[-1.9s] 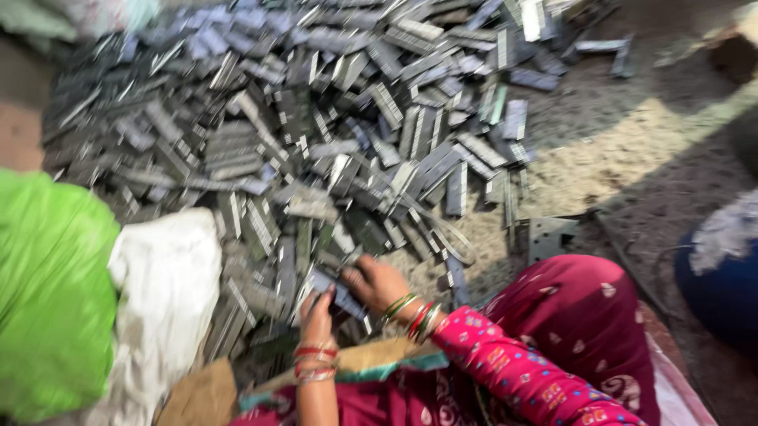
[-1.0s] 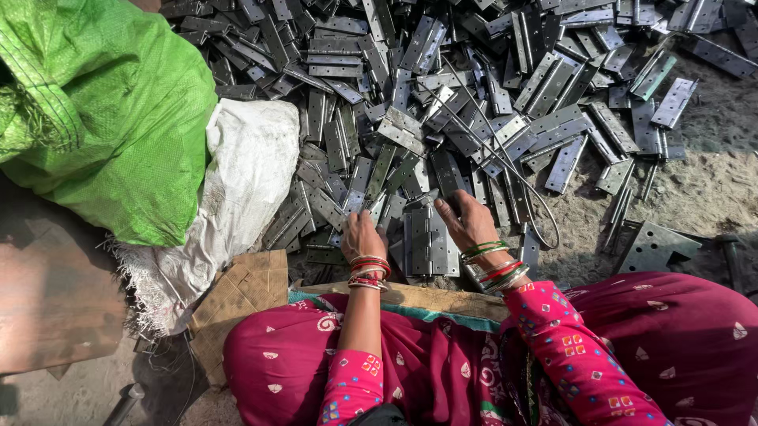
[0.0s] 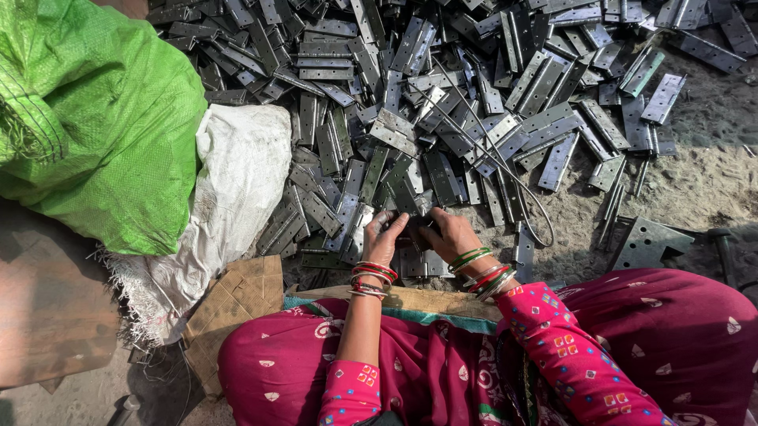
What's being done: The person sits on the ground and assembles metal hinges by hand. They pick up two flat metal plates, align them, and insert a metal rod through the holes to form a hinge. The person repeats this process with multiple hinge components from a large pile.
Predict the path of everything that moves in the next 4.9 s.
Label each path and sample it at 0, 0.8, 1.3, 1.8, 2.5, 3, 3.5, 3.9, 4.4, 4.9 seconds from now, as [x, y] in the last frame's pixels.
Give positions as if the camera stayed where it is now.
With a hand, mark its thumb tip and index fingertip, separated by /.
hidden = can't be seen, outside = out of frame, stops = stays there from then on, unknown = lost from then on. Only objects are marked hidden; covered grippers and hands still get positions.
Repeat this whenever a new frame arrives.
stack of metal hinges: [415, 234] [410, 229] [425, 240] [427, 238] [430, 238] [425, 234] [419, 213] [415, 213] [413, 214] [404, 215]
thick metal rod: [460, 276] [460, 276] [460, 276] [460, 276] [460, 276] [460, 276] [460, 276] [460, 276] [460, 276] [437, 237]
left hand: [405, 216]/[390, 216] [394, 219]/[398, 217] [421, 233]/[412, 227] [418, 228]/[397, 217] [421, 234]/[404, 224] [409, 216]/[388, 221] [422, 228]/[403, 220] [423, 237]/[414, 213] [421, 226]/[414, 212] [413, 223]/[406, 215]
right hand: [419, 231]/[431, 223] [426, 222]/[432, 213] [428, 222]/[444, 217] [434, 231]/[458, 214] [435, 231]/[445, 226] [432, 219]/[438, 211] [427, 220]/[431, 200] [419, 226]/[420, 203] [435, 227]/[455, 227] [451, 252]/[459, 238]

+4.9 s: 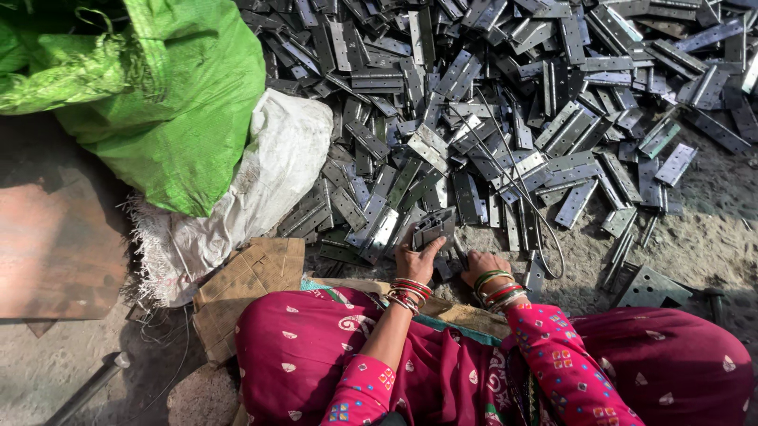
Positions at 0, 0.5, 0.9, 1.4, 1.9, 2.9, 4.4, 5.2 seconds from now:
stack of metal hinges: [434, 228] [432, 226] [426, 235] [432, 239] [433, 244] [435, 261] [443, 268] [435, 265]
thick metal rod: [462, 254] [475, 179] [448, 210] [444, 222] [444, 228] [488, 243] [489, 274] [489, 274]
left hand: [442, 237]/[434, 228] [443, 234]/[433, 225] [442, 238]/[430, 225] [447, 236]/[434, 223] [441, 243]/[434, 229] [452, 270]/[443, 259] [438, 257]/[441, 257] [397, 244]/[422, 244]
right hand: [464, 274]/[473, 261] [489, 227]/[492, 216] [464, 237]/[470, 231] [454, 242]/[459, 229] [447, 250]/[460, 247] [473, 264]/[487, 267] [454, 292]/[454, 288] [454, 279]/[449, 267]

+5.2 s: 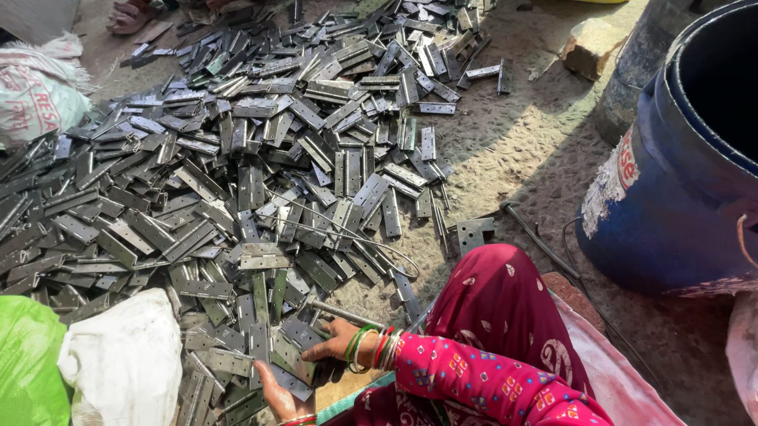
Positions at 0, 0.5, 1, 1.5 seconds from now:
stack of metal hinges: [296, 353] [303, 308] outside hidden
left hand: [254, 364]/[282, 340] [263, 371]/[299, 351] [315, 349]/[319, 345] [300, 363]/[305, 354]
right hand: [308, 357]/[305, 346] [318, 311]/[318, 307] [673, 84]/[621, 54] [330, 309]/[334, 301]

